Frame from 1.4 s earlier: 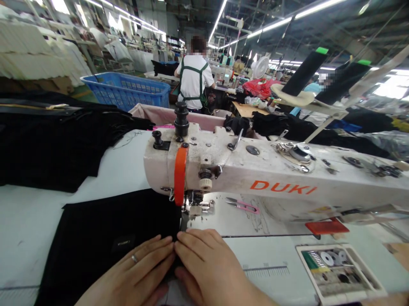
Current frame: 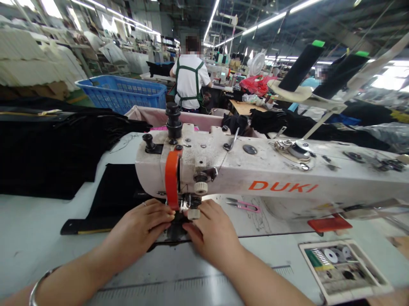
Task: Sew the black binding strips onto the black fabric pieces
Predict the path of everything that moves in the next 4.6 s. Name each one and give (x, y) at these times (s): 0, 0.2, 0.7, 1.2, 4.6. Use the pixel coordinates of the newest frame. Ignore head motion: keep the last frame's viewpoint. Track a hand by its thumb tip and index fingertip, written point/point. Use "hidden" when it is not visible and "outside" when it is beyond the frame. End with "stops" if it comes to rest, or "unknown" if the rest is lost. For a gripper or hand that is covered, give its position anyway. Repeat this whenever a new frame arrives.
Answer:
black fabric piece with label: (118, 197) (119, 198) (118, 192) (117, 194) (27, 240)
left hand: (171, 220)/(176, 218) (171, 220)/(175, 221) (171, 209)/(177, 211) (171, 207)/(176, 206) (121, 240)/(128, 221)
right hand: (186, 223)/(186, 224) (185, 224)/(178, 228) (190, 217)/(185, 220) (189, 214)/(184, 217) (197, 228)/(189, 232)

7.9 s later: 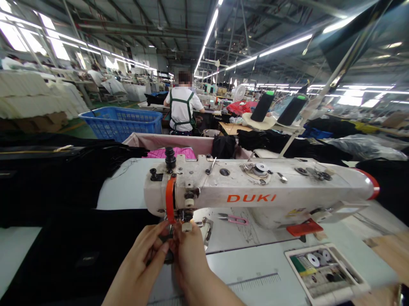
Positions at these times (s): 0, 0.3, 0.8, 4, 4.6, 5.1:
pink thread snips: (234, 218) (234, 218) (230, 217) (242, 224) stops
left hand: (166, 240)/(172, 223) (164, 262)/(183, 243) (175, 277)/(176, 278) unknown
right hand: (171, 219)/(176, 223) (176, 238)/(179, 244) (240, 225)/(232, 218) (190, 222)/(185, 219) (188, 223)/(185, 217) (187, 220)/(183, 222)

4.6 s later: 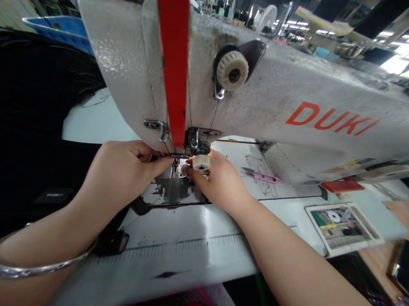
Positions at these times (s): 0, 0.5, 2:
right hand: (192, 169)/(188, 163) (191, 166)/(186, 168) (192, 182)/(191, 184)

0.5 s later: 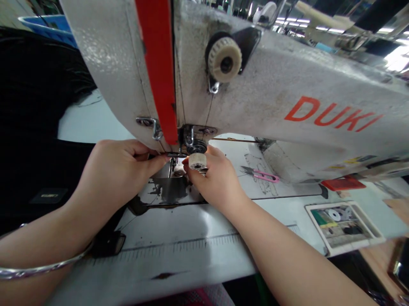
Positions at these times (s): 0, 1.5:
right hand: (189, 165)/(184, 167) (190, 181)/(189, 184)

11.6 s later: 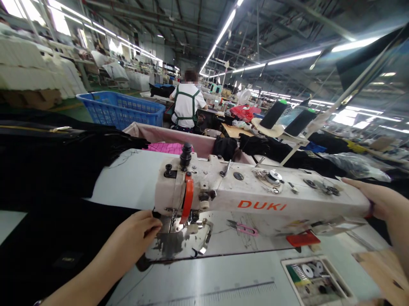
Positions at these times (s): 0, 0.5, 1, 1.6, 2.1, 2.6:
pink thread snips: (243, 228) (243, 228) (243, 228) (215, 232) (189, 228) (192, 235)
left hand: (161, 225)/(165, 226) (164, 226)/(166, 229) (164, 227)/(167, 227) (143, 221)/(157, 214) (144, 223)/(158, 217) (158, 232)/(174, 228)

